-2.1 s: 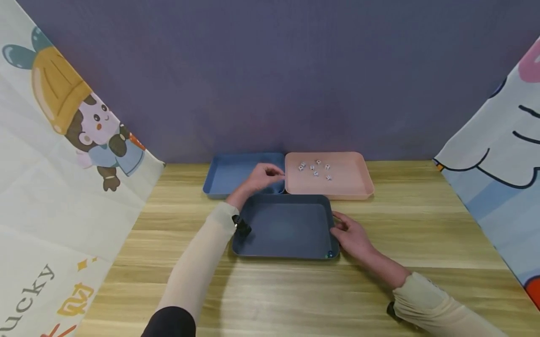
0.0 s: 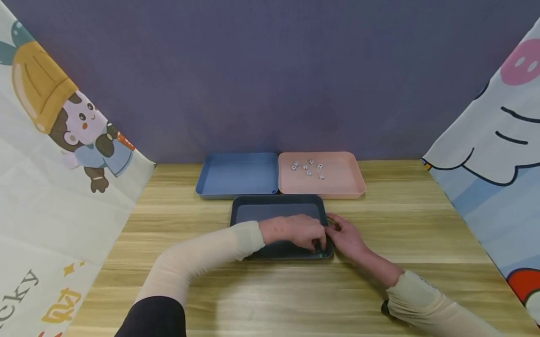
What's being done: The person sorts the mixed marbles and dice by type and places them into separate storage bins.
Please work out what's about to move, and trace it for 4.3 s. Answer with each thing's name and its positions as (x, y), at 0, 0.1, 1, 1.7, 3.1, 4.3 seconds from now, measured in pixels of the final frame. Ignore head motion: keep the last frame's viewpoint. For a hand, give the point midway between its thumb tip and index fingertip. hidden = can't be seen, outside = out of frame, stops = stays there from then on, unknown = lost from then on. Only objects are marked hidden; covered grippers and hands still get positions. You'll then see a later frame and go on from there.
dark blue glass marble: (319, 248) (318, 246) (295, 210) (279, 193) hidden hidden
left hand: (322, 255) (321, 254) (300, 216) (286, 197) (279, 161) (305, 184)
right hand: (329, 221) (328, 221) (329, 221) (328, 222) (330, 213) (333, 204)

